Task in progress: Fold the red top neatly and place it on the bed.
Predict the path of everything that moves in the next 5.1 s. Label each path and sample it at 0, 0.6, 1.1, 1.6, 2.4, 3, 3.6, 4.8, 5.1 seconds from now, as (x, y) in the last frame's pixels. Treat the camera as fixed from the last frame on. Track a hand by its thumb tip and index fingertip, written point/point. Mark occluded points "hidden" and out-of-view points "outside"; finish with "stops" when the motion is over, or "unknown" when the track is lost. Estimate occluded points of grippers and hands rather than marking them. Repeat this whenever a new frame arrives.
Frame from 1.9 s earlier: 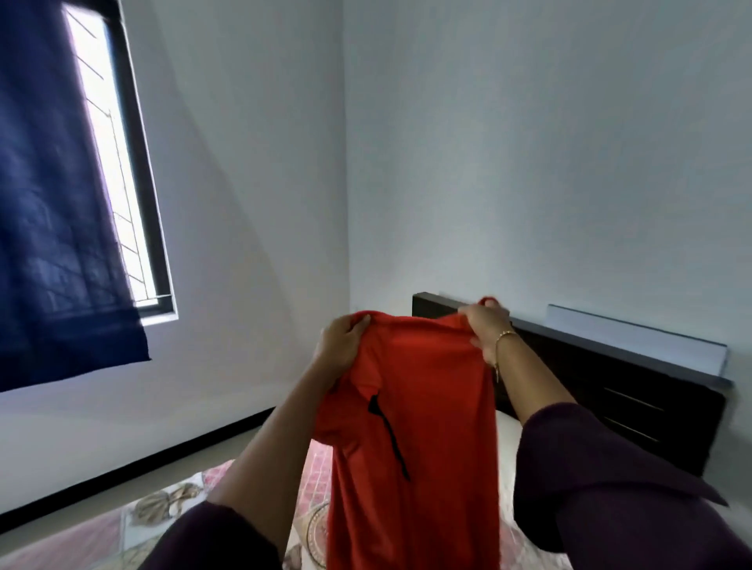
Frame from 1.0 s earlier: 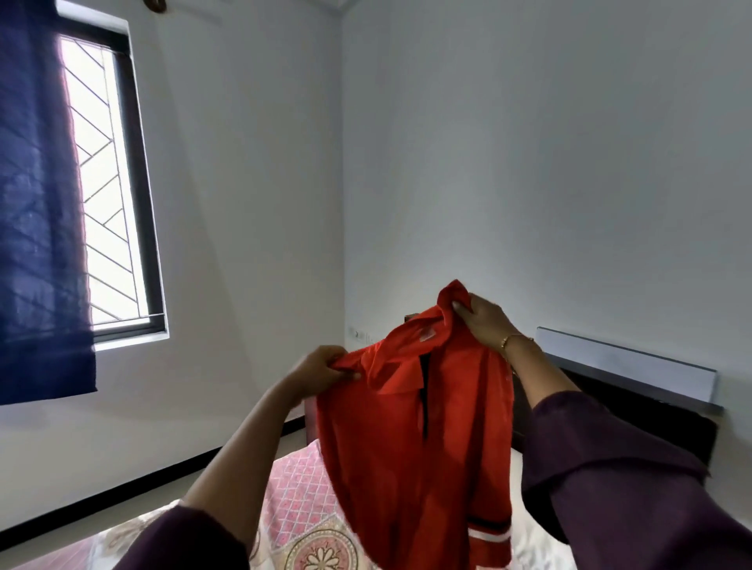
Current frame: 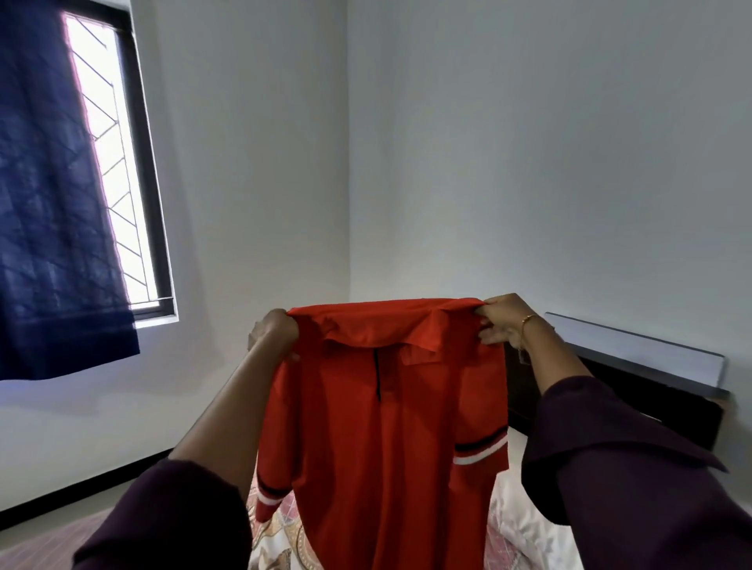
red collared top: (388, 441) (319, 438) (330, 421) (367, 432) (382, 442) (400, 423) (381, 425) outside outside
left hand: (281, 329)/(290, 324) (334, 292)/(314, 302) (344, 228)/(314, 241) (306, 288)/(278, 313) (289, 282)/(303, 294) (406, 302)/(411, 305) (355, 267)/(358, 272) (278, 373)/(275, 373) (204, 464)/(210, 454)
right hand: (473, 315)/(472, 314) (418, 371)/(414, 366) (383, 399)/(377, 388) (477, 339)/(465, 343) (467, 294)/(451, 293) (402, 267)/(390, 277) (392, 274)/(414, 301) (489, 387)/(477, 367) (537, 429)/(510, 404)

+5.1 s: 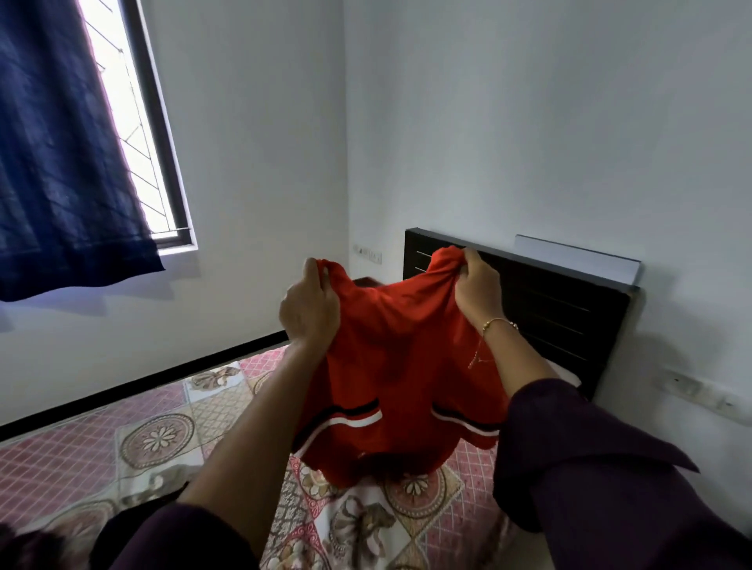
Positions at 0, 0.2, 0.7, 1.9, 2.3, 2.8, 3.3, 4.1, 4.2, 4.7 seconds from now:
red collared top: (397, 376) (389, 387) (354, 424) (385, 426) (384, 421) (392, 442) (397, 443) (400, 450) (400, 452) (379, 457)
left hand: (315, 262)/(311, 266) (284, 214)/(287, 222) (262, 288)/(269, 281) (369, 369)/(357, 380) (363, 361)/(359, 361) (410, 387)/(401, 398) (396, 394)/(404, 396) (422, 406)/(419, 406) (407, 416)/(405, 418) (393, 407)/(384, 414)
right hand: (474, 259)/(463, 252) (490, 214)/(482, 201) (448, 283)/(448, 294) (397, 375)/(401, 376) (403, 366)/(406, 364) (415, 368)/(416, 372) (446, 432)/(443, 432) (468, 449)/(468, 449) (459, 442)/(459, 443) (419, 400)/(413, 397)

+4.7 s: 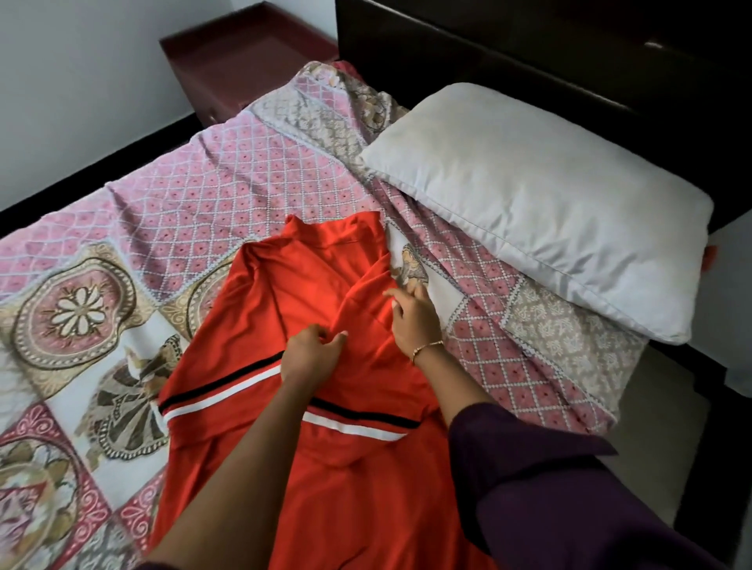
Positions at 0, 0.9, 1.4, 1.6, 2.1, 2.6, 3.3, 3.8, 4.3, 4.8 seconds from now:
red collared top: (329, 435) (341, 371) (346, 419) (318, 426) (320, 471) (314, 517) (325, 524) (294, 453) (321, 416) (332, 402)
left hand: (343, 327)/(327, 338) (364, 250)/(345, 253) (385, 324)/(367, 324) (419, 416)/(407, 424) (474, 553)/(459, 463) outside (268, 538)/(259, 551) (235, 458)/(227, 469) (266, 408)/(266, 406) (258, 312)/(259, 345)
right hand: (397, 303)/(383, 293) (412, 223)/(407, 216) (428, 305)/(431, 314) (423, 371)/(446, 403) (514, 464)/(508, 476) outside (366, 485)/(352, 492) (264, 369)/(307, 351) (337, 292)/(332, 273) (294, 277)/(291, 274)

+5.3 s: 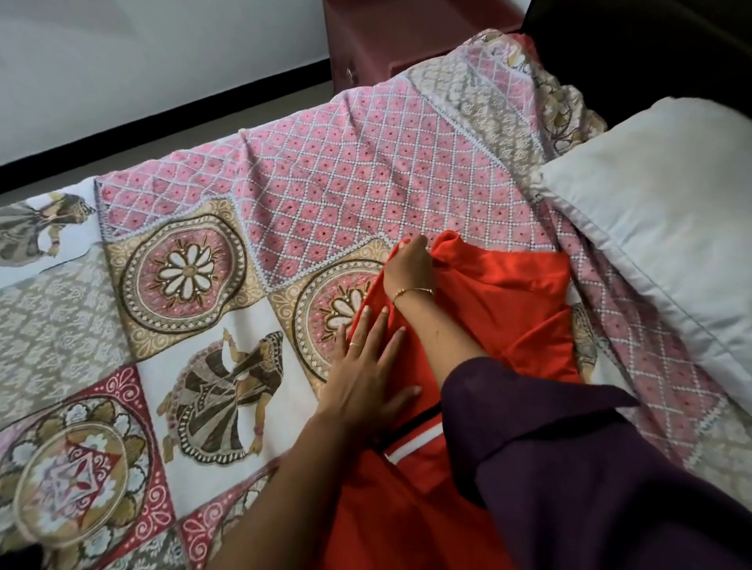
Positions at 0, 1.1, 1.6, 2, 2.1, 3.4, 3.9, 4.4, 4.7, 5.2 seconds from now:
red collared top: (417, 447) (457, 440) (456, 431) (449, 452) (449, 452) outside outside outside outside outside
left hand: (416, 376)/(392, 335) (394, 253)/(388, 235) (409, 236)/(406, 229) (401, 283)/(377, 275) (383, 319)/(361, 314) outside outside outside outside outside
right hand: (405, 247)/(408, 243) (598, 312)/(598, 308) (603, 303)/(578, 296) (545, 311)/(552, 304) (502, 326)/(502, 320) outside outside outside outside outside

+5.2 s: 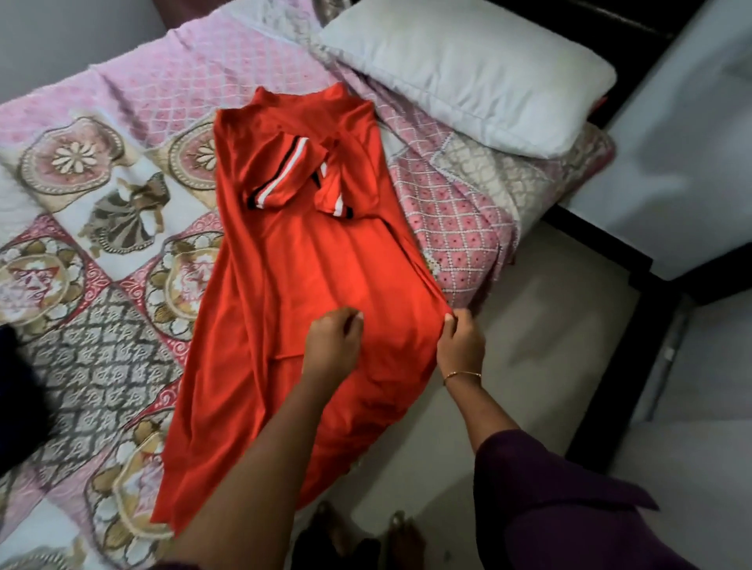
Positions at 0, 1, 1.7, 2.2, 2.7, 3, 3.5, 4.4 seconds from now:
red collared top: (311, 282) (328, 291) (326, 307) (330, 311) (336, 311) (334, 316) (322, 315) (300, 305)
left hand: (362, 310)/(361, 321) (368, 192)/(377, 200) (408, 257)/(384, 257) (386, 216)/(382, 235) (372, 201)/(382, 221) (373, 202)/(368, 210) (354, 210)/(357, 221) (227, 370)/(192, 358)
right hand: (449, 312)/(447, 318) (390, 442)/(395, 439) (366, 425)/(373, 424) (377, 425)/(382, 422) (454, 429)/(454, 435) (458, 439)/(460, 444) (367, 471)/(389, 470) (351, 461)/(363, 444)

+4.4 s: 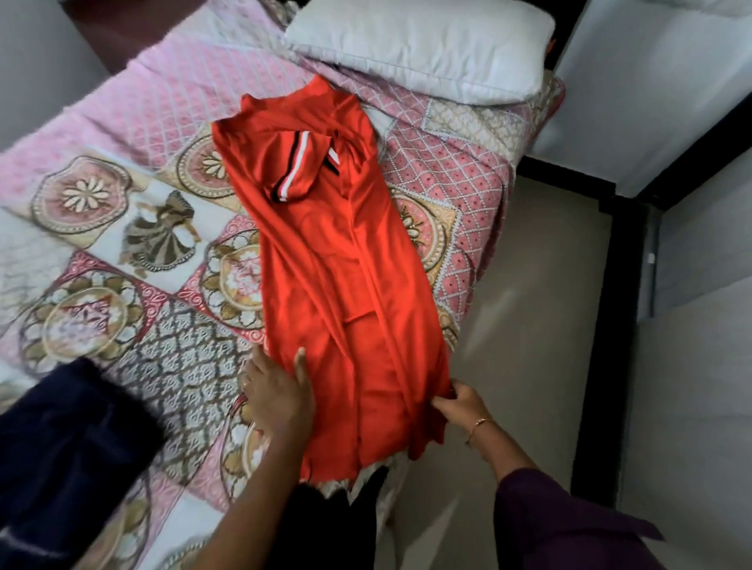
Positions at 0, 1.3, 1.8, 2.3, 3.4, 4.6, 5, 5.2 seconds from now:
red collared top: (338, 282) (314, 218) (319, 224) (296, 159) (307, 185) (285, 134) (245, 89) (177, 58)
left hand: (299, 353)/(258, 355) (253, 255)/(228, 263) (284, 315)/(267, 322) (230, 196)/(233, 194) (262, 217)/(247, 236) (217, 128)/(234, 145) (143, 13)/(211, 35) (19, 87)/(90, 108)
right hand: (427, 403)/(431, 388) (386, 229)/(390, 224) (395, 282)/(414, 271) (365, 155)/(364, 159) (364, 184)/(373, 186) (278, 116)/(289, 107) (200, 57)/(213, 65) (156, 6)/outside

